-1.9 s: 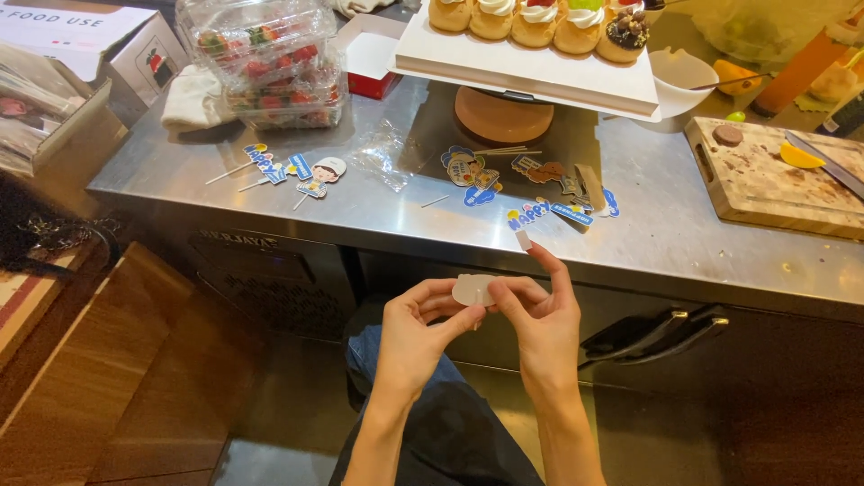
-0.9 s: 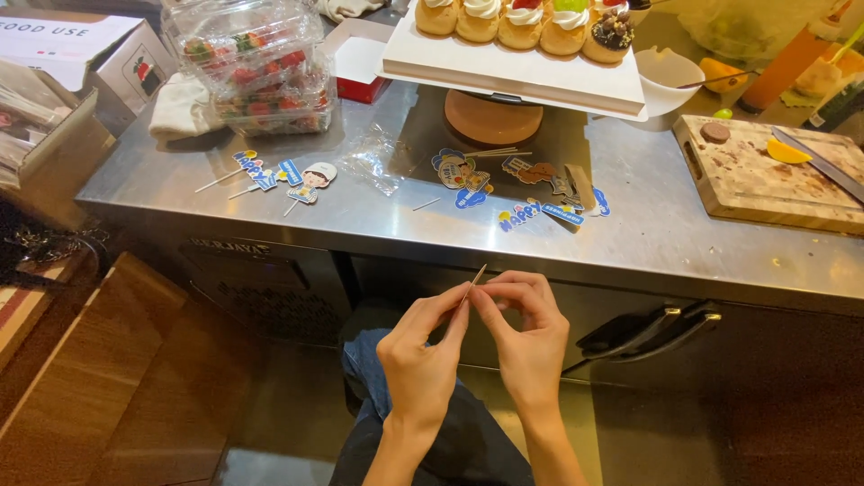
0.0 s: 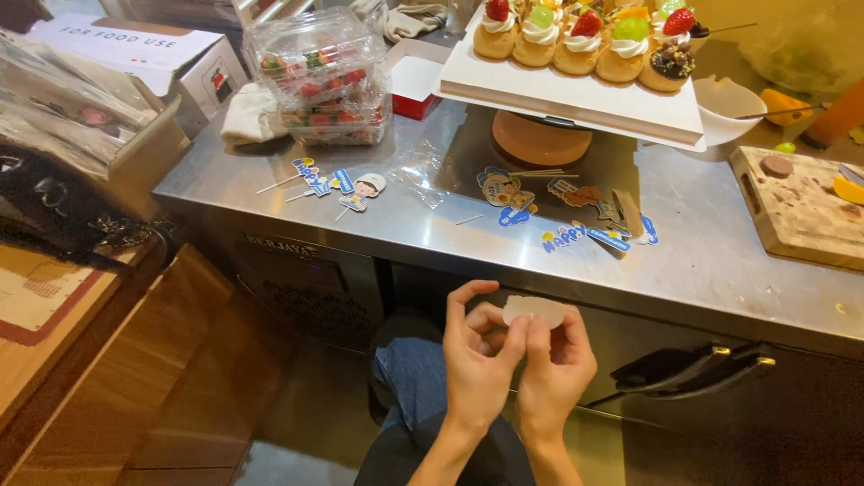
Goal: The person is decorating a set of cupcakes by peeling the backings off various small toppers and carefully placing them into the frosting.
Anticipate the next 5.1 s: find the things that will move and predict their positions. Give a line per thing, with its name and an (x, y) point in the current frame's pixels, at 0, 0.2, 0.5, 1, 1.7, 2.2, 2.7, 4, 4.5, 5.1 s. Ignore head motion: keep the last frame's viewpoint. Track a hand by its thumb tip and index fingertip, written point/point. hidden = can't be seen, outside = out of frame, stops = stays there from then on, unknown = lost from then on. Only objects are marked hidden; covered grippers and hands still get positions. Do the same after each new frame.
round Hello Boy topper: (535, 312) (529, 305) (338, 182) stops
rectangular blue sign topper: hidden hidden hidden hidden hidden hidden (547, 236) (522, 246) stops
adhesive dot backing strip: (629, 212) (629, 212) (629, 212) (629, 212) (629, 212) (629, 212) (629, 212) (629, 210) (629, 220) (615, 270)
blue Happy lettering topper: (568, 238) (568, 238) (568, 238) (568, 238) (568, 238) (551, 239) (571, 216) (586, 216) stops
blue cloud-shaped topper: (513, 216) (513, 216) (513, 216) (513, 216) (513, 216) (501, 217) (490, 217) hidden (490, 227) (490, 227)
left hand: (523, 319)/(495, 287) (511, 307)/(495, 279) (336, 191)/(334, 186) (463, 219)/(458, 215) (582, 284)/(581, 288) (534, 215)/(545, 200) (529, 261)/(535, 251) (525, 216)/(522, 218) (592, 236)/(589, 230) (636, 207)/(619, 191)
right hand: (538, 316)/(538, 339) (560, 303)/(538, 309) (569, 290)/(551, 275) (583, 273)/(568, 265) (588, 288)/(575, 278) (555, 230)/(559, 234) (580, 206)/(580, 201) (627, 207)/(628, 205) (660, 200)/(659, 197) (735, 272)/(740, 262)

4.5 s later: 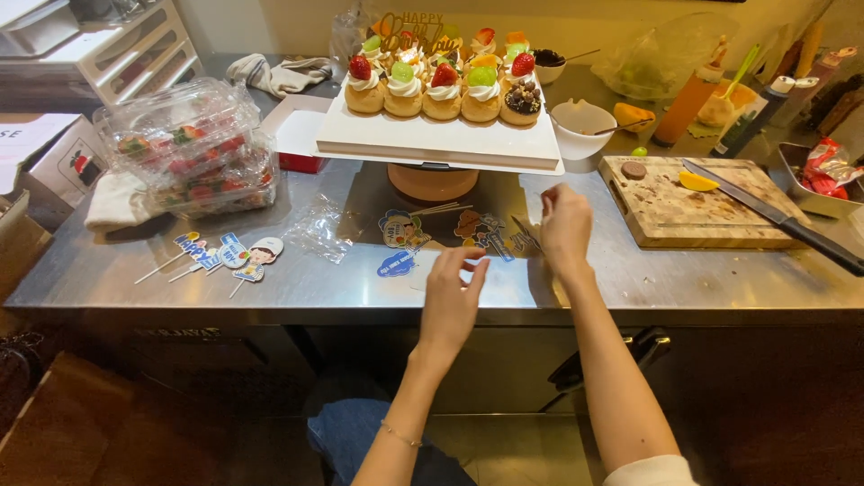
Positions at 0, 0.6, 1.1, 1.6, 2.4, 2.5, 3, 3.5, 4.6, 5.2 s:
rectangular blue sign topper: (420, 277) (420, 277) (420, 277) (420, 277) (420, 277) (420, 277) (427, 320) (398, 315) (393, 334) (379, 327)
short white topper stick: hidden hidden hidden hidden hidden hidden hidden (343, 392) (389, 406) (382, 381)
adhesive dot backing strip: (527, 234) (515, 286) (496, 373) (473, 400) (501, 274) (499, 272) (487, 262) stops
left hand: (487, 260)/(484, 254) (532, 220)/(514, 207) (516, 362)/(498, 332) (468, 383)/(465, 347) (398, 328)/(408, 317) (380, 328)/(404, 319) (375, 328)/(422, 321) (342, 373)/(392, 332) (391, 383)/(400, 341) (391, 354)/(380, 342)
right hand: (547, 211)/(546, 209) (611, 270)/(614, 259) (514, 331)/(504, 340) (472, 356)/(466, 362) (490, 256)/(513, 244) (469, 268)/(499, 240) (445, 333)/(436, 319) (437, 342)/(437, 335) (440, 348)/(429, 357) (451, 349)/(458, 318)

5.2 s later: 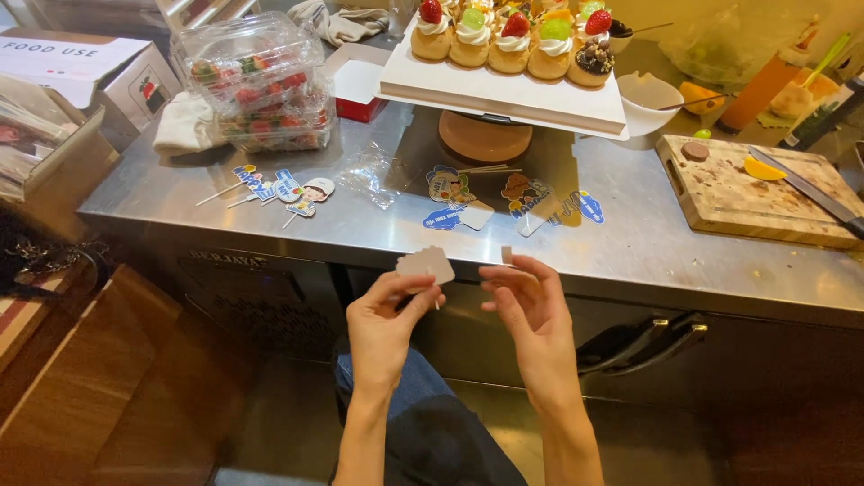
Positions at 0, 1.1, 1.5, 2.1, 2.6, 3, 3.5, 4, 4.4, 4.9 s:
rectangular blue sign topper: (425, 266) (483, 288) (486, 290) (503, 276) (506, 288) (487, 298) (480, 284) (497, 298) (491, 292) (493, 287)
short white topper stick: (437, 302) (474, 326) (480, 316) (488, 293) (483, 309) (476, 335) (472, 318) (485, 331) (485, 319) hidden
left hand: (437, 290)/(428, 277) (487, 311)/(478, 289) (490, 320)/(477, 284) (480, 293)/(472, 294) (446, 280)/(466, 280) (489, 325)/(478, 298) (485, 309)/(473, 289) (501, 323)/(492, 302) (497, 317)/(486, 295) (487, 308)/(489, 295)
right hand: (500, 289)/(508, 263) (478, 299)/(521, 247) (486, 295)/(524, 247) (500, 285)/(544, 258) (501, 294)/(545, 248) (482, 307)/(522, 249) (503, 300)/(503, 291) (491, 307)/(536, 242) (504, 294)/(535, 248) (496, 305)/(493, 305)

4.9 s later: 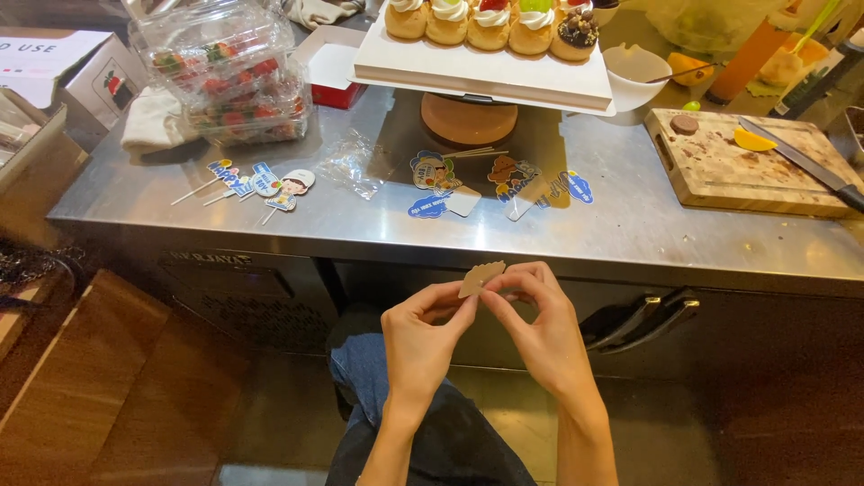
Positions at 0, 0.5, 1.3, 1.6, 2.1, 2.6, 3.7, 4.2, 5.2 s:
rectangular blue sign topper: (481, 278) (489, 275) (484, 229) (524, 185) (519, 173) (418, 197) (337, 183) (347, 185) (347, 185)
white-capped boy topper: (292, 189) (292, 189) (292, 189) (292, 189) (292, 189) (292, 189) (300, 184) (451, 69) outside
short white topper stick: hidden hidden hidden hidden hidden (384, 189) hidden (335, 198) (335, 198)
left hand: (476, 299)/(478, 286) (477, 300)/(479, 286) (484, 226)/(492, 231) (524, 172)/(528, 178) (519, 153)/(516, 155) (350, 200)/(346, 175) (275, 212)/(273, 206) (425, 106)/(416, 93) (457, 95)/(458, 120)
right hand: (485, 295)/(482, 296) (487, 292)/(483, 290) (492, 230)/(494, 232) (537, 168)/(541, 169) (524, 160)/(534, 139) (410, 179)/(412, 188) (326, 156)/(331, 166) (478, 24)/(474, 32) outside

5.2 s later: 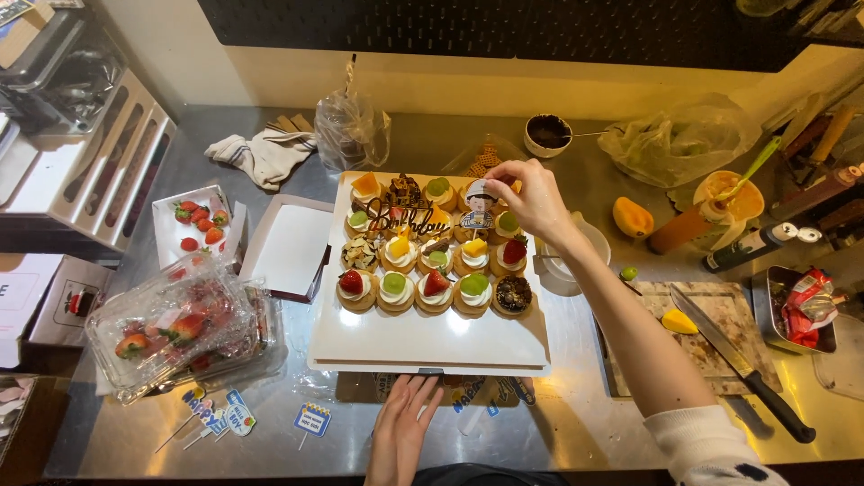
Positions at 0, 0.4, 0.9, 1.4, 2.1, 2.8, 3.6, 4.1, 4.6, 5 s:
round Hello Boy topper: (240, 418) (240, 418) (240, 418) (240, 418) (240, 418) (240, 418) (237, 414) (264, 399) (387, 386) (522, 255)
left hand: (402, 389)/(408, 372) (409, 388)/(412, 372) (407, 386)/(412, 369) (408, 388)/(411, 374) (407, 386)/(409, 375) (395, 391)/(397, 369) (247, 426)/(226, 409) (256, 400)/(253, 400) (365, 416)/(363, 402) (313, 388)/(308, 380)
right hand: (486, 181)/(486, 184) (480, 187)/(482, 188) (475, 198)/(477, 199) (482, 200)/(482, 200) (486, 194)/(484, 196) (487, 199)/(488, 198) (264, 436)/(266, 420) (287, 406)/(294, 388) (399, 389)/(399, 384) (539, 256)/(538, 253)

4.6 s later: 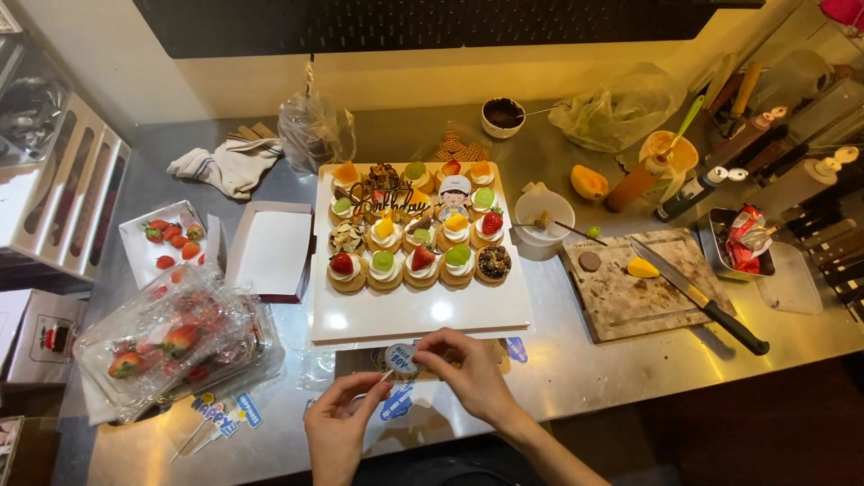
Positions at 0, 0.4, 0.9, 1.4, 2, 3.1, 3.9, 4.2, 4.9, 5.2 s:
round Hello Boy topper: (402, 358) (508, 219) (485, 231) (480, 232) (489, 225) (477, 233) stops
left hand: (387, 388)/(382, 376) (330, 375)/(322, 370) (366, 360)/(362, 350) (370, 364)/(367, 349) (370, 367)/(369, 353) stops
right hand: (417, 355)/(416, 352) (524, 216)/(522, 214) (498, 227)/(495, 225) (492, 229)/(490, 224) (497, 221)/(497, 220) (484, 230)/(484, 224) (486, 230)/(487, 227) (487, 235)/(490, 231) (494, 229)/(490, 224) (517, 216)/(512, 215)

